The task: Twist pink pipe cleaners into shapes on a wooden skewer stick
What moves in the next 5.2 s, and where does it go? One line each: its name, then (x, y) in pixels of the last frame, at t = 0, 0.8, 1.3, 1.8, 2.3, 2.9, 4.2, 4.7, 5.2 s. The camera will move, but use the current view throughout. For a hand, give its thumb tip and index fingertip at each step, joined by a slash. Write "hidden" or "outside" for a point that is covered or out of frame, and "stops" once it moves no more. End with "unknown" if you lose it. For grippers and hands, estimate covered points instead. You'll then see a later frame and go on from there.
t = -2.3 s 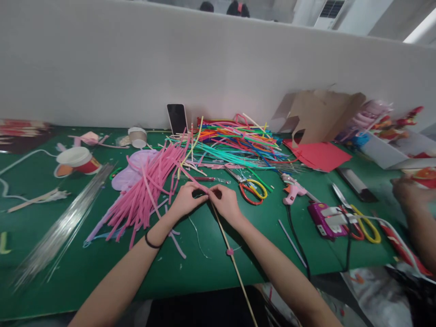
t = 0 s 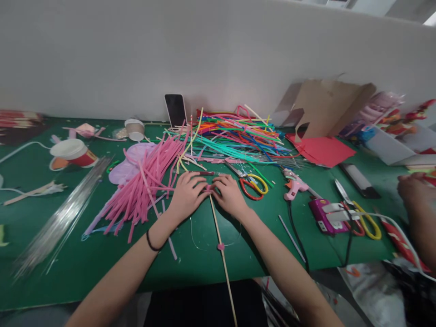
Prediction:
wooden skewer with pink knot and thin wire loops: (221, 248) (221, 250) (222, 253) (219, 241) (219, 239) (220, 239) (221, 238) stops
pink pipe cleaner: (204, 189) (206, 189) (205, 186) (205, 168) (205, 167) (206, 168) (209, 167) stops
left hand: (209, 193)/(210, 188) (209, 192)/(206, 196) (211, 189)/(209, 182) (212, 174)/(209, 174) (211, 175)/(210, 173) (211, 174)/(210, 172) (214, 173)/(217, 167) (218, 171)/(216, 172) (219, 172)/(217, 173)
right hand: (211, 191)/(211, 190) (212, 192)/(214, 194) (212, 188)/(213, 189) (211, 169)/(212, 161) (213, 165)/(211, 165) (213, 167)/(213, 168) (213, 169)/(214, 172) (215, 169)/(218, 172) (217, 170)/(218, 173)

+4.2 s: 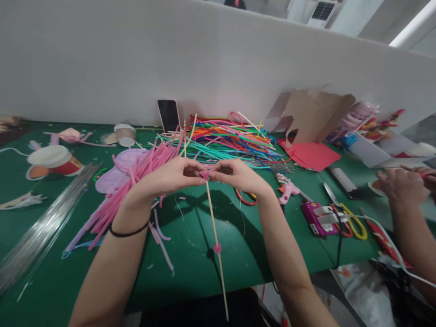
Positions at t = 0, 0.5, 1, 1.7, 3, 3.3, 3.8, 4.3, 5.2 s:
wooden skewer with pink knot and thin wire loops: (217, 248) (219, 249) (220, 250) (226, 246) (229, 242) (229, 243) (227, 242) (232, 239) (235, 238)
pink pipe cleaner: (204, 174) (205, 174) (205, 175) (206, 174) (209, 173) stops
left hand: (209, 181)/(212, 175) (213, 179)/(211, 179) (214, 179)/(212, 180) (214, 177)/(211, 179) (218, 174)/(214, 173) stops
right hand: (208, 176)/(209, 179) (210, 176)/(213, 180) (212, 177)/(214, 181) (212, 175)/(214, 176) (215, 173)/(215, 173) stops

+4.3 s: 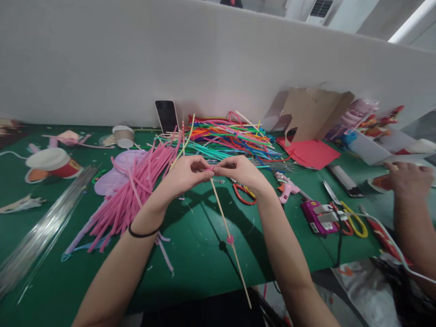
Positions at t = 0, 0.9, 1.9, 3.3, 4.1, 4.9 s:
wooden skewer with pink knot and thin wire loops: (230, 240) (233, 239) (226, 245) (214, 255) (221, 253) (225, 250)
pink pipe cleaner: (208, 169) (210, 170) (192, 193) (200, 194) (167, 199) (171, 199)
left hand: (217, 174)/(213, 173) (216, 176)/(210, 177) (218, 183)/(214, 177) (198, 198)/(198, 199) (201, 198)/(203, 196) (205, 198)/(204, 194)
right hand: (214, 171)/(212, 173) (215, 172)/(213, 174) (219, 175)/(218, 177) (205, 195)/(205, 195) stops

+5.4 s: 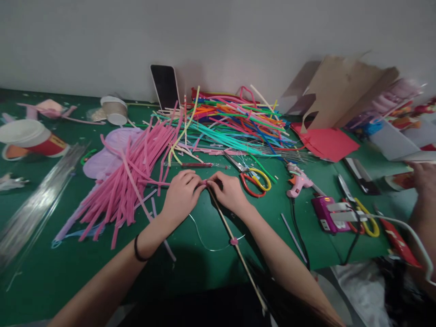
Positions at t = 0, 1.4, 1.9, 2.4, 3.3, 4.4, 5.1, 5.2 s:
wooden skewer with pink knot and thin wire loops: (234, 242) (216, 250) (218, 257) (224, 258) (224, 261) (222, 264) stops
pink pipe cleaner: (167, 185) (167, 183) (206, 184) (200, 187) (197, 189) (195, 189) (191, 188) (191, 187)
left hand: (205, 186)/(204, 186) (208, 184)/(209, 184) (214, 187)/(209, 188) (224, 183)/(221, 183) (223, 184)/(220, 179) (222, 183)/(213, 172) (218, 180)/(213, 171) (217, 180)/(213, 171)
right hand: (210, 183)/(209, 185) (210, 186)/(213, 187) (217, 183)/(215, 179) (222, 178)/(223, 179) (225, 180)/(223, 182) (220, 177)/(220, 179) (219, 173)/(218, 182) (218, 177)/(216, 181)

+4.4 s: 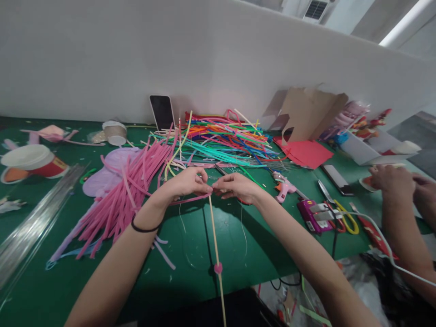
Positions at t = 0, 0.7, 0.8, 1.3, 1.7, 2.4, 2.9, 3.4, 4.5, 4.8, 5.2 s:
wooden skewer with pink knot and thin wire loops: (218, 267) (217, 267) (217, 266) (212, 246) (206, 275) (213, 261) (211, 258) (209, 254) (188, 257) (180, 261) (191, 247)
pink pipe cleaner: (191, 199) (187, 198) (187, 197) (197, 168) (191, 189) (211, 190) (216, 192) (206, 182) (209, 191) stops
left hand: (215, 191)/(207, 183) (211, 189)/(206, 182) (210, 189)/(206, 182) (202, 168)/(202, 167) (203, 178)/(199, 177) (199, 181)/(198, 185) (204, 182)/(200, 188) (201, 181)/(194, 188) (185, 171)/(180, 178) (181, 172)/(176, 178) (181, 169)/(177, 176)
right hand: (212, 187)/(213, 189) (212, 183)/(211, 192) (211, 186)/(210, 191) (230, 153)/(212, 166) (195, 183)/(200, 180) (213, 178)/(217, 184) (222, 184)/(216, 176) (210, 192)/(206, 184) (218, 197)/(228, 180) (213, 200)/(217, 207) (204, 209)/(193, 225)

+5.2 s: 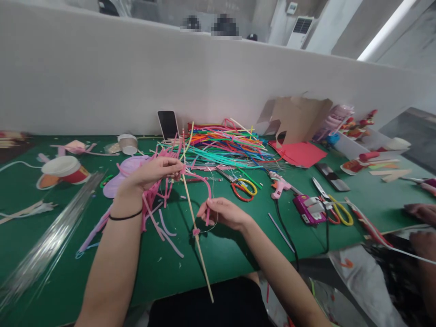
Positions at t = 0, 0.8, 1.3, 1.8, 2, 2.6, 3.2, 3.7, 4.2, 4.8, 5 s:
wooden skewer with pink knot and thin wire loops: (196, 233) (191, 236) (199, 241) (199, 246) (200, 247) (203, 249) (204, 251) (204, 244) (218, 223) (199, 162) (215, 169)
pink pipe cleaner: (208, 186) (216, 184) (202, 180) (228, 174) (219, 170) (226, 159) (215, 177) (218, 180) (216, 138) (176, 104) (198, 107)
left hand: (186, 168)/(183, 175) (188, 170)/(183, 178) (198, 175)/(196, 180) (203, 180)/(201, 183) (203, 181)/(201, 185) (208, 186)/(204, 189) (209, 186)/(208, 187) (210, 180)/(208, 180) (196, 159)/(194, 159) (195, 168)/(203, 163) (205, 179)/(221, 176)
right hand: (207, 201)/(197, 215) (239, 190)/(234, 189) (205, 184)/(204, 184) (202, 179)/(206, 180) (203, 180)/(203, 176) (208, 180)/(208, 180) (213, 180)/(211, 180) (212, 174)/(211, 174) (229, 135)/(220, 135) (215, 166)/(209, 154) (231, 171)/(220, 165)

